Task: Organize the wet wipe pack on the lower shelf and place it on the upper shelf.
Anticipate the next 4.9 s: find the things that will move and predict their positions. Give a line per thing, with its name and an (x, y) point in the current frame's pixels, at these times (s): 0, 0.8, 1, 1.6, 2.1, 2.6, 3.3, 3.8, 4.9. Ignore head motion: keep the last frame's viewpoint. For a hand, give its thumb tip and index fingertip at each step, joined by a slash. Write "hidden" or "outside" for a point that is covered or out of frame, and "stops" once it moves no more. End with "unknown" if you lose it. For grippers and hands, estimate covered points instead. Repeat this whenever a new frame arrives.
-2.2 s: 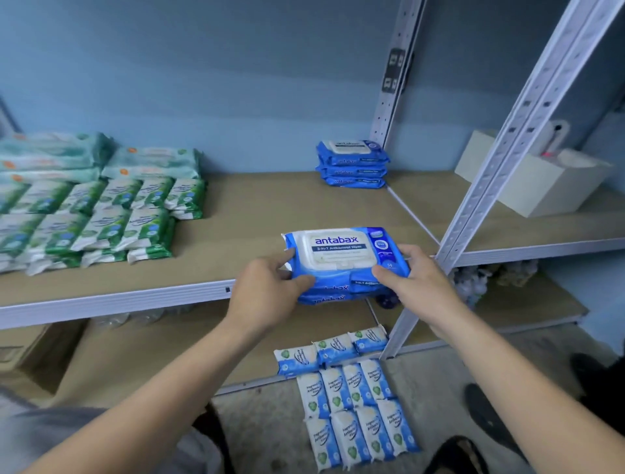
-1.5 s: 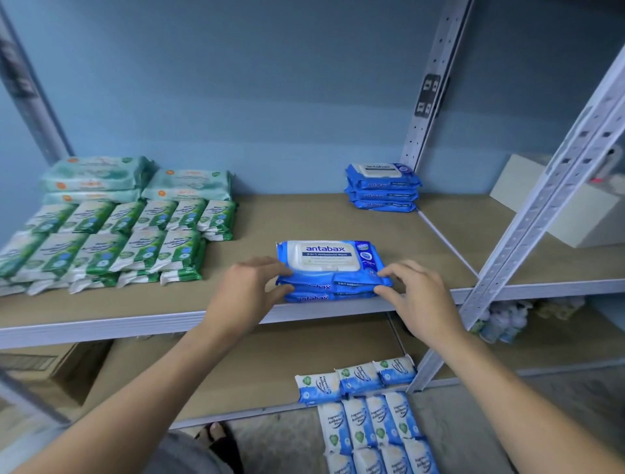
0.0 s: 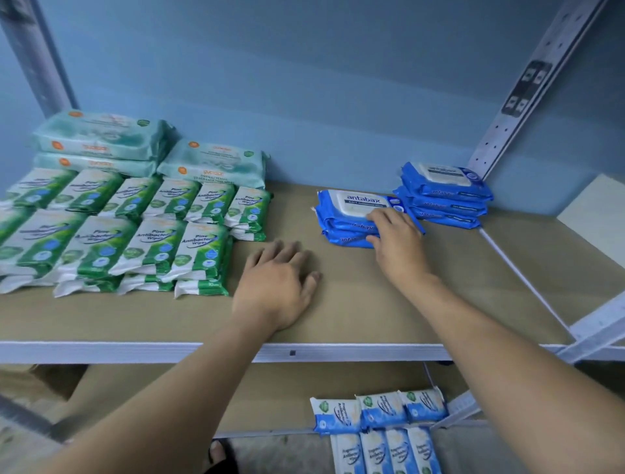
stack of blue Antabax wipe packs: (363, 215) (355, 188) stops
small blue-white wipe packs: (335, 415) (335, 415) (335, 415) (335, 415) (335, 415) (335, 415) (339, 419) (337, 431) (503, 383)
small blue-white wipe packs: outside outside outside outside outside outside outside outside (594, 406)
left hand: (317, 272)/(308, 253) (314, 271)/(308, 253) (313, 271)/(307, 252) (370, 339)/(354, 317) (376, 432)/(368, 414) (342, 414)/(335, 397) (333, 421)/(337, 402) (328, 440)/(324, 424) (482, 382)/(477, 351)
right hand: (375, 239)/(374, 225) (367, 207)/(362, 192) (361, 225)/(369, 189) (437, 342)/(442, 302) (467, 456)/(471, 429) outside outside outside (569, 399)/(581, 380)

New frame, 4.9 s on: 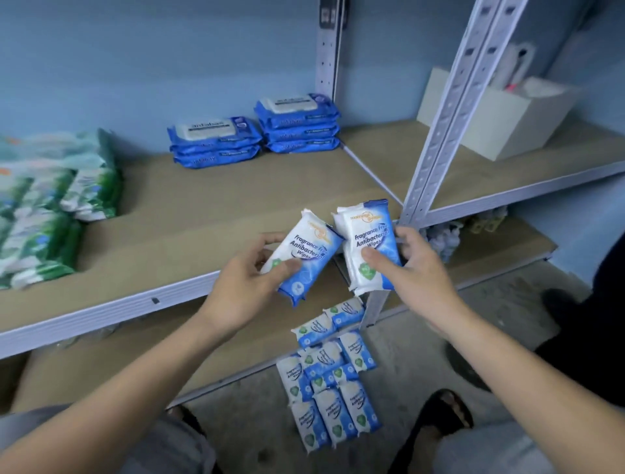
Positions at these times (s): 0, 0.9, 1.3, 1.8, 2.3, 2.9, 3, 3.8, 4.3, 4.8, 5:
small blue-white wipe packs: (305, 254) (279, 209) (284, 206) (298, 196) (308, 163) (304, 156) stops
small blue-white wipe packs: (369, 246) (324, 209) (321, 204) (335, 192) (338, 159) (331, 152) stops
left hand: (296, 261)/(293, 239) (272, 193)/(267, 206) (287, 213)/(276, 194) (309, 220)/(293, 194) (318, 180)/(303, 161) (315, 176)/(295, 154) (316, 179)/(295, 160) (329, 291)/(315, 267) (306, 398)/(292, 384) (294, 387)/(281, 388) (300, 380)/(288, 384)
right hand: (364, 250)/(379, 234) (326, 199)/(333, 198) (310, 215)/(323, 198) (339, 218)/(338, 203) (343, 179)/(343, 166) (340, 171)/(337, 151) (338, 178)/(339, 153) (344, 289)/(345, 271) (358, 383)/(365, 373) (357, 409)/(362, 394) (357, 403)/(361, 397)

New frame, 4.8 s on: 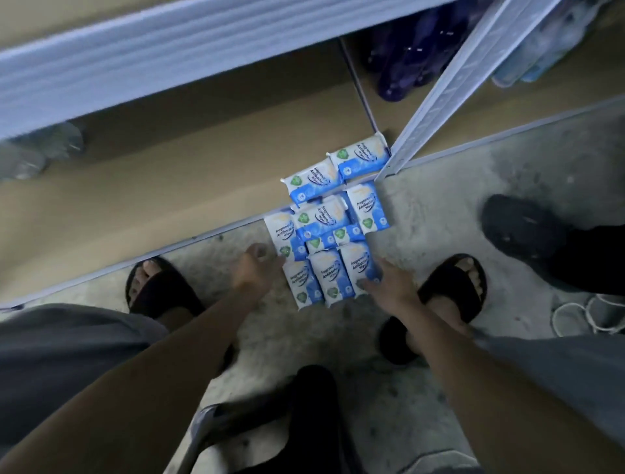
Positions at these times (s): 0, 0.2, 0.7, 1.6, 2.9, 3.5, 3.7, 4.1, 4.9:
small blue-white wipe packs: (284, 236) (284, 232) (284, 232) (277, 247) outside outside hidden outside outside
small blue-white wipe packs: (359, 267) (360, 267) (353, 274) (367, 282) outside outside outside outside outside
left hand: (283, 254)/(269, 252) (292, 244)/(278, 246) (295, 242)/(284, 243) (282, 257)/(268, 257) outside outside outside outside outside
right hand: (359, 281)/(367, 263) (359, 272)/(365, 263) (350, 277)/(357, 274) (368, 288)/(385, 286) outside outside outside outside outside

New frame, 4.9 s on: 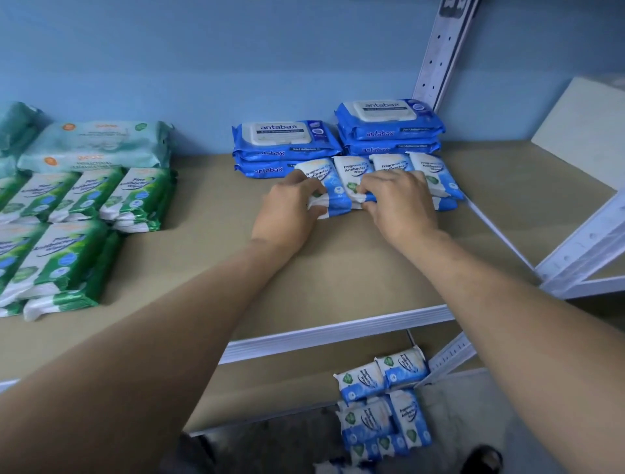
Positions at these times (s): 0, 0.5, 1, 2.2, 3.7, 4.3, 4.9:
small blue-white wipe packs: (359, 381) (359, 381) (359, 381) (366, 380) (364, 384) (358, 393) (343, 429)
left hand: (321, 209)/(320, 194) (328, 228)/(321, 187) (391, 336)/(379, 289) (360, 394)/(354, 376) (368, 389)/(359, 369) (365, 400)/(352, 386) (348, 428)/(330, 411)
right hand: (368, 205)/(368, 195) (366, 221)/(368, 185) (423, 326)/(430, 293) (417, 440)/(424, 432) (408, 428)/(418, 429) (407, 431)/(422, 436) (418, 432)/(424, 440)

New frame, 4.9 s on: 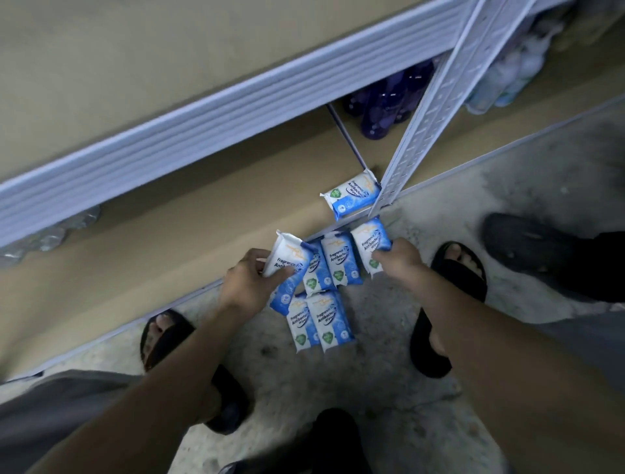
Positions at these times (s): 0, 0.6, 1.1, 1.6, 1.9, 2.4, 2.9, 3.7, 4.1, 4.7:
small blue-white wipe packs: (289, 269) (274, 327) outside outside outside outside outside outside outside outside
small blue-white wipe packs: (372, 244) (384, 263) outside outside outside outside outside outside outside outside
left hand: (291, 266)/(273, 257) (282, 328)/(254, 290) outside outside outside outside outside outside outside outside
right hand: (372, 249)/(380, 254) (394, 273)/(398, 264) (58, 21)/(119, 28) outside outside outside outside outside outside (41, 53)/outside

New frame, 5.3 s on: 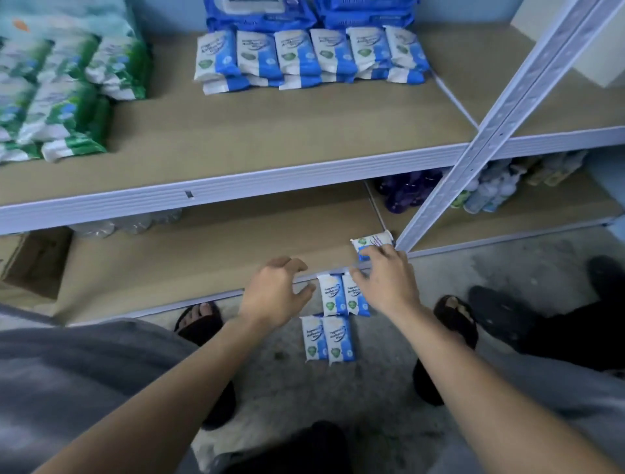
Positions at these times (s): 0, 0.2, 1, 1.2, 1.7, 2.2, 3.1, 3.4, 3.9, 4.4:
small blue-white wipe packs: (332, 294) (332, 294) (335, 291) (337, 291) (342, 295) (358, 279) (329, 118) (326, 118) (368, 108) (388, 86)
small blue-white wipe packs: (355, 294) (355, 294) (356, 291) (359, 291) (366, 294) (396, 274) (390, 118) (393, 117) (410, 107) (421, 83)
left hand: (314, 283)/(305, 266) (311, 314)/(301, 302) (335, 300)/(328, 297) (338, 298)/(326, 295) (347, 300)/(333, 295) (363, 289)/(349, 273) (344, 101)/(313, 109) (329, 109)/(299, 95) (373, 108)/(346, 93) (400, 87)/(364, 77)
right hand: (354, 267)/(363, 254) (358, 294)/(368, 284) (352, 301)/(362, 294) (357, 301)/(360, 294) (364, 300)/(364, 297) (398, 282)/(399, 270) (404, 106)/(406, 121) (398, 139)/(403, 111) (411, 126)/(415, 107) (428, 103)/(430, 83)

